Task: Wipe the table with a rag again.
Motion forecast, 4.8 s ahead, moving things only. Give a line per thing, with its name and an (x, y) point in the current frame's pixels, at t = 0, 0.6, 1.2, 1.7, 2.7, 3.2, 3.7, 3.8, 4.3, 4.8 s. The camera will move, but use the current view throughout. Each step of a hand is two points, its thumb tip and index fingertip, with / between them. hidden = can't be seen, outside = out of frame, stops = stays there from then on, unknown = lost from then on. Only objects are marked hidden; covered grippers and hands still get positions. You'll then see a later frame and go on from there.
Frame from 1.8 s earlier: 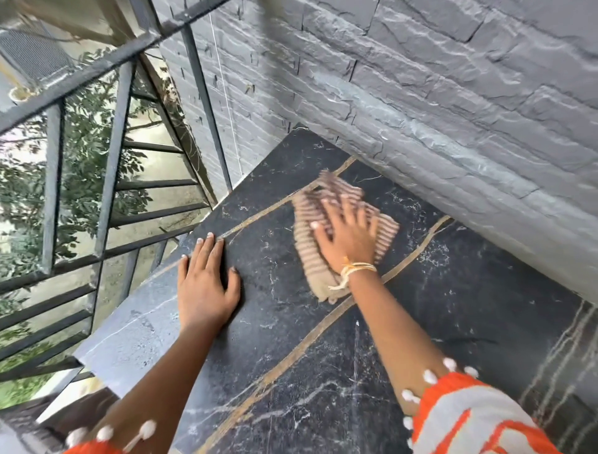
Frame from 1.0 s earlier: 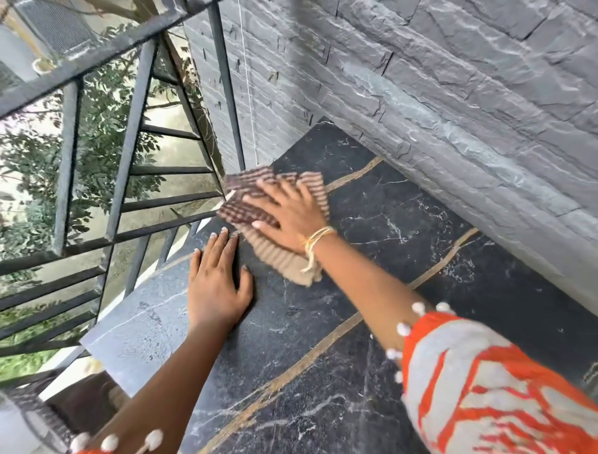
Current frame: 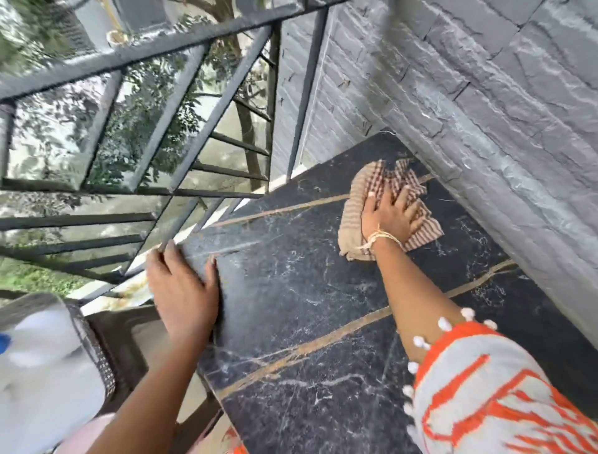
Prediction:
brown checkered rag: (385, 210) (267, 258) (218, 256) (309, 257) (379, 317) (312, 423) (477, 359) (514, 350) (383, 399) (391, 356)
left hand: (209, 261)/(172, 249) (157, 284)/(165, 283) (147, 294)/(192, 282) (174, 306)/(203, 304) (223, 382)/(233, 366) (229, 395)/(205, 365) outside/(322, 395) outside/(319, 392) outside/(317, 418) outside/(259, 440)
right hand: (373, 197)/(390, 186) (249, 257)/(244, 226) (191, 252)/(204, 221) (300, 256)/(306, 226) (371, 317)/(380, 283) (290, 448)/(292, 389) (467, 359)/(474, 322) (494, 347)/(507, 321) (364, 419)/(365, 374) (364, 353)/(391, 322)

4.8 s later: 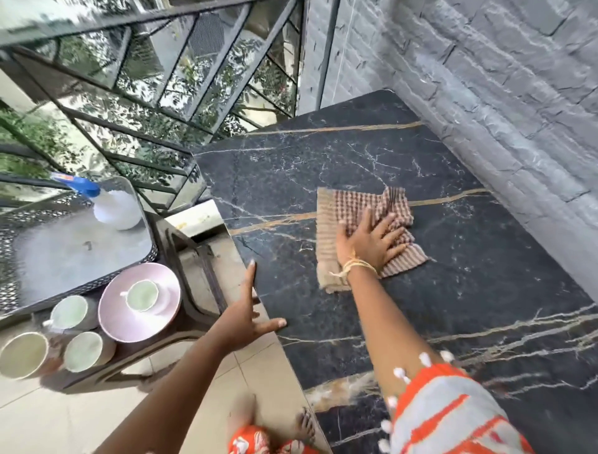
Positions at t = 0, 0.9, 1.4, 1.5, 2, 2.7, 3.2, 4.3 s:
brown checkered rag: (364, 236) (498, 278) (351, 359) (369, 353) (523, 270) (384, 325) (306, 319) (456, 206)
left hand: (288, 323)/(254, 260) (313, 330)/(272, 276) (301, 344)/(283, 278) (315, 337)/(292, 271) (348, 329)/(315, 259) (305, 321)/(296, 278) (256, 303)/(254, 266) (320, 226)/(316, 196)
right hand: (342, 227)/(368, 214) (468, 267)/(490, 256) (348, 393)/(325, 356) (374, 369)/(352, 332) (500, 260)/(518, 246) (351, 324)/(370, 298) (284, 333)/(280, 298) (438, 196)/(462, 196)

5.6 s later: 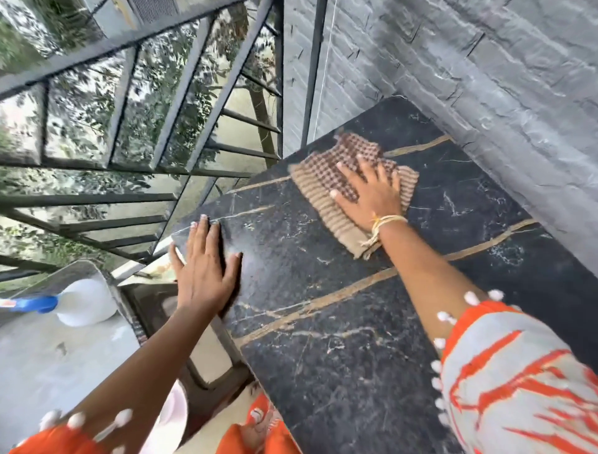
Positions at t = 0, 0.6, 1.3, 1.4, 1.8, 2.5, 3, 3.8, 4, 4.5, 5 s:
brown checkered rag: (353, 190) (386, 175) (291, 208) (335, 170) (415, 148) (347, 315) (490, 230) (382, 421) outside (559, 327) (587, 371)
left hand: (236, 252)/(213, 224) (236, 249)/(215, 222) (232, 222)/(213, 200) (271, 223)/(255, 197) (295, 231)/(287, 201) (319, 249)/(328, 223) (348, 255)/(349, 224) (349, 343)/(371, 319) (376, 330)/(403, 303) (462, 323)/(465, 287) (465, 322)/(467, 288)
right hand: (334, 191)/(344, 166) (364, 170)/(380, 158) (285, 208)/(281, 178) (319, 171)/(323, 144) (396, 139)/(416, 127) (345, 331)/(334, 292) (474, 225)/(492, 207) (361, 441)/(362, 391) outside/(362, 434) (558, 332)/(572, 302) (571, 355)/(597, 349)

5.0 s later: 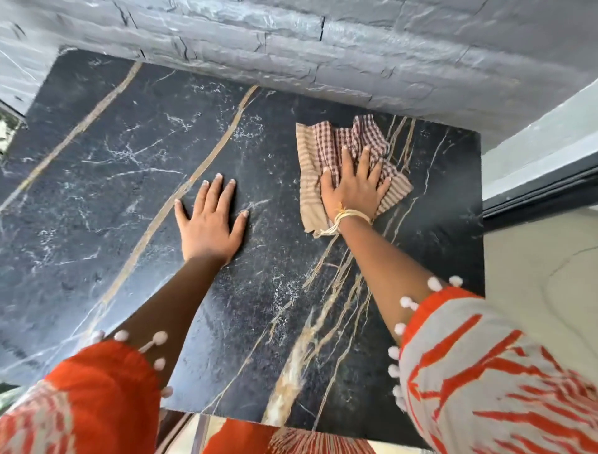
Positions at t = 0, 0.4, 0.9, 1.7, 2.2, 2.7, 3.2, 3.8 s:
brown checkered rag: (348, 173) (335, 294) (361, 337) (377, 228) (443, 166) (349, 157) (433, 167) (417, 345)
left hand: (242, 209)/(229, 181) (261, 276)/(253, 245) (292, 313)/(294, 277) (332, 210)/(323, 184) (334, 208)/(323, 179) (332, 210)/(320, 180) (331, 209)/(323, 179) (364, 348)/(368, 314)
right hand: (328, 172)/(347, 152) (309, 297)/(333, 269) (352, 340)/(377, 311) (349, 225)/(367, 199) (426, 156)/(442, 139) (334, 169)/(336, 145) (415, 161)/(436, 145) (389, 333)/(422, 313)

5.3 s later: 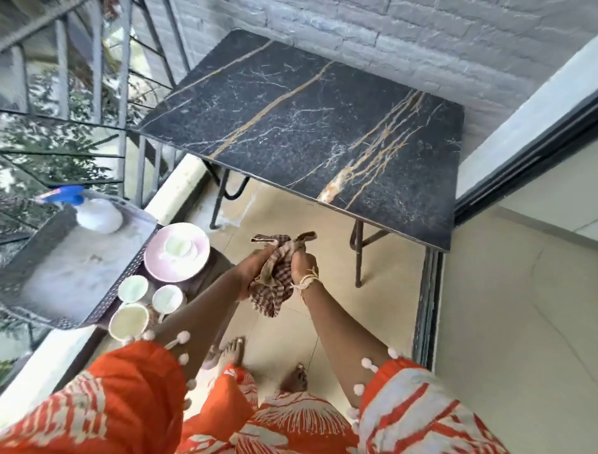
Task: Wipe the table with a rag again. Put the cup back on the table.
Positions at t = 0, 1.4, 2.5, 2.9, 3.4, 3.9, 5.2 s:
brown checkered rag: (276, 271) (98, 283) (77, 283) stops
small white cup: (178, 246) (178, 246) (166, 244) (173, 243) (173, 243) (173, 249) (235, 133)
small white cup: (135, 289) (135, 289) (135, 289) (135, 289) (135, 289) (135, 288) (191, 143)
left hand: (272, 239)/(282, 259) (7, 280)/(20, 283) (132, 263)/(138, 253) (152, 257)/(151, 254) (147, 262)/(147, 256) (115, 292)/(117, 285) (179, 130)/(175, 146)
right hand: (296, 240)/(282, 258) (86, 247)/(80, 244) (162, 239)/(160, 243) (202, 247)/(211, 241) (191, 254)/(194, 229) (179, 262)/(176, 240) (234, 147)/(233, 120)

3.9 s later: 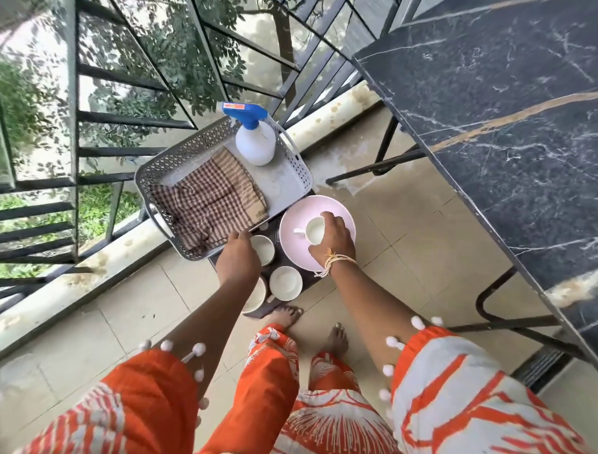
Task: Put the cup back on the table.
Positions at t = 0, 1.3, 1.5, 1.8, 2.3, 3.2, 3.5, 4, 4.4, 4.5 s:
small white cup: (316, 230) (535, 161) outside outside outside outside stops
small white cup: (261, 250) (447, 135) (509, 82) (561, 18) outside stops
left hand: (245, 250)/(247, 238) (453, 111)/(422, 127) (519, 57)/(484, 74) (565, 1)/(539, 17) outside outside (535, 71)/(515, 72) (389, 211)/(384, 211) (256, 284)/(249, 272) (243, 294)/(233, 278)
right hand: (314, 247)/(322, 218) (520, 182)/(543, 134) (590, 130)/outside outside outside (565, 53)/outside (530, 117)/(545, 92) (441, 247)/(427, 213) (300, 300)/(295, 269) (289, 300)/(281, 268)

